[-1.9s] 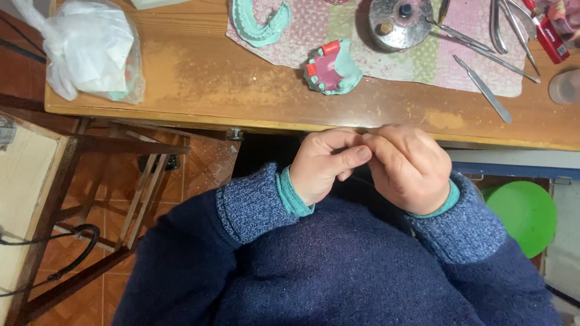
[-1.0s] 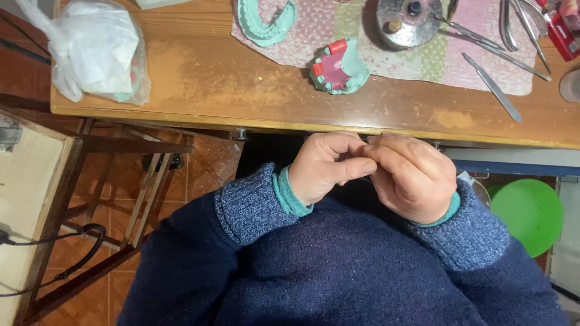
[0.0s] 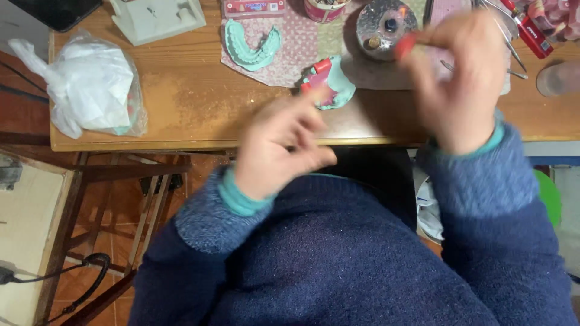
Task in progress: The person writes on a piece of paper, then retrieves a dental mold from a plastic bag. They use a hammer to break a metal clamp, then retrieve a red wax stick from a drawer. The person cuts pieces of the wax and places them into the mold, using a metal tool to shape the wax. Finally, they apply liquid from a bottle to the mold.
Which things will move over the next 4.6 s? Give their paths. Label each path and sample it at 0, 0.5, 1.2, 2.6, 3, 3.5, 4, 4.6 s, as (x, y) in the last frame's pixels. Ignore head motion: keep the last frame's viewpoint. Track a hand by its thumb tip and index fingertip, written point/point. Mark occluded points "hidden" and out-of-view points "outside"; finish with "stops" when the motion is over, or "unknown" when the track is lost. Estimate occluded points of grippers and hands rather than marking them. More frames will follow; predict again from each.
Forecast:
green dental cast with pink plate and red wax blocks: (332, 83) (325, 86) (317, 89) (312, 88) (312, 88) (321, 99) (385, 101) (348, 58)
small red wax piece: (404, 45) (404, 16) (347, 100) hidden hidden (333, 111) (373, 114) (348, 59)
translucent plastic squeeze bottle with nozzle: (558, 79) (558, 79) (558, 79) (558, 79) (558, 79) (558, 79) (558, 79) (542, 77)
left hand: (330, 153)/(325, 95) (318, 114)/(303, 37) (319, 117)/(308, 42) (314, 116)/(301, 42) (314, 113)/(301, 40) (320, 123)/(296, 46) (356, 142)/(344, 64) (320, 87)/(315, 32)
right hand: (402, 74)/(415, 63) (414, 34)/(420, 27) (358, 95)/(361, 84) (329, 111)/(321, 99) (331, 110)/(324, 102) (338, 122)/(350, 77) (390, 120)/(433, 49) (513, 93)/(563, 73)

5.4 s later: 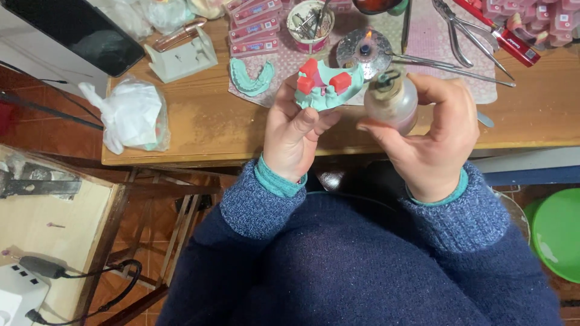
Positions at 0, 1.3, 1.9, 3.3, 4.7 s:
green dental cast with pink plate and red wax blocks: (327, 85) (327, 88) (310, 80) (303, 86) (297, 86)
small red wax piece: (341, 81) (339, 83) (334, 68) hidden (288, 65)
translucent plastic squeeze bottle with nozzle: (391, 101) (393, 105) (380, 109) (369, 104) (406, 77)
left hand: (312, 109)/(308, 71) (307, 116)/(312, 61) (331, 110)/(284, 66) (323, 103)/(266, 76) (270, 99)/(290, 63)
right hand: (360, 118)/(408, 88) (365, 117)/(405, 92) (333, 145)/(375, 89) (323, 132)/(357, 100) (369, 101)/(403, 63)

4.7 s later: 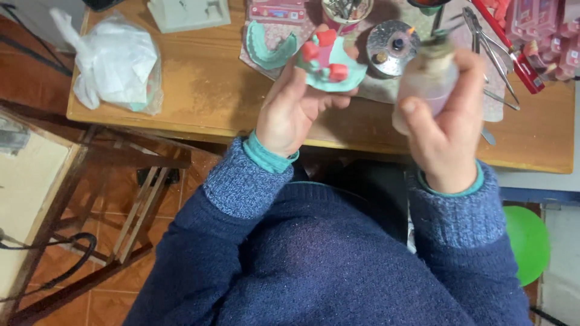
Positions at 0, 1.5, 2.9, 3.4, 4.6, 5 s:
green dental cast with pink plate and red wax blocks: (330, 63) (325, 84) (322, 85) (323, 81) (159, 85) (68, 118)
small red wax piece: (325, 37) (345, 75) (345, 75) (343, 70) (161, 62) (68, 96)
translucent plastic squeeze bottle with nozzle: (428, 80) (382, 107) (352, 116) (365, 115) hidden hidden
left hand: (301, 70)/(325, 36) (280, 53)/(334, 51) (284, 55)/(342, 61) (278, 53)/(335, 55) (107, 92)/(157, 69) (6, 130)/(46, 90)
right hand: (406, 94)/(445, 62) (359, 124)/(404, 88) (331, 139)/(370, 94) (343, 135)/(383, 96) (506, 152)/(503, 145) (267, 142)/(275, 98)

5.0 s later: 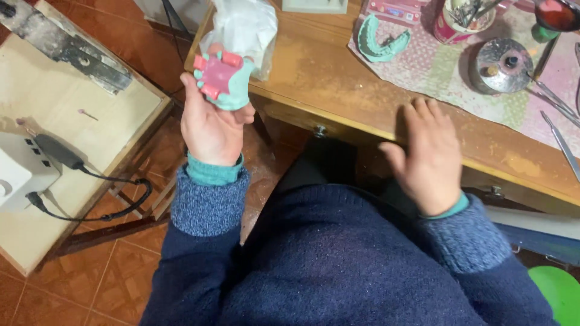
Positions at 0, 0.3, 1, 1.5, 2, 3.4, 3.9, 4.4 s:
green dental cast with pink plate and red wax blocks: (224, 79) (195, 75) (246, 56) (311, 68) (317, 73) (305, 65) (307, 64) (311, 68)
small red wax piece: (232, 59) (203, 54) (256, 36) hidden hidden hidden hidden hidden
left hand: (179, 77)/(214, 49) (152, 79)/(180, 43) (200, 52)/(231, 17) (305, 78)/(317, 40) (306, 98)/(339, 66) (292, 84)/(306, 80) (296, 83)/(308, 81) (287, 93)/(304, 76)
right hand: (383, 145)/(410, 106) (294, 119)/(336, 57) (336, 98)/(323, 64) (380, 56)/(375, 38) (363, 59)/(357, 47) (342, 81)/(324, 79) (344, 86)/(325, 79) (357, 63)/(330, 54)

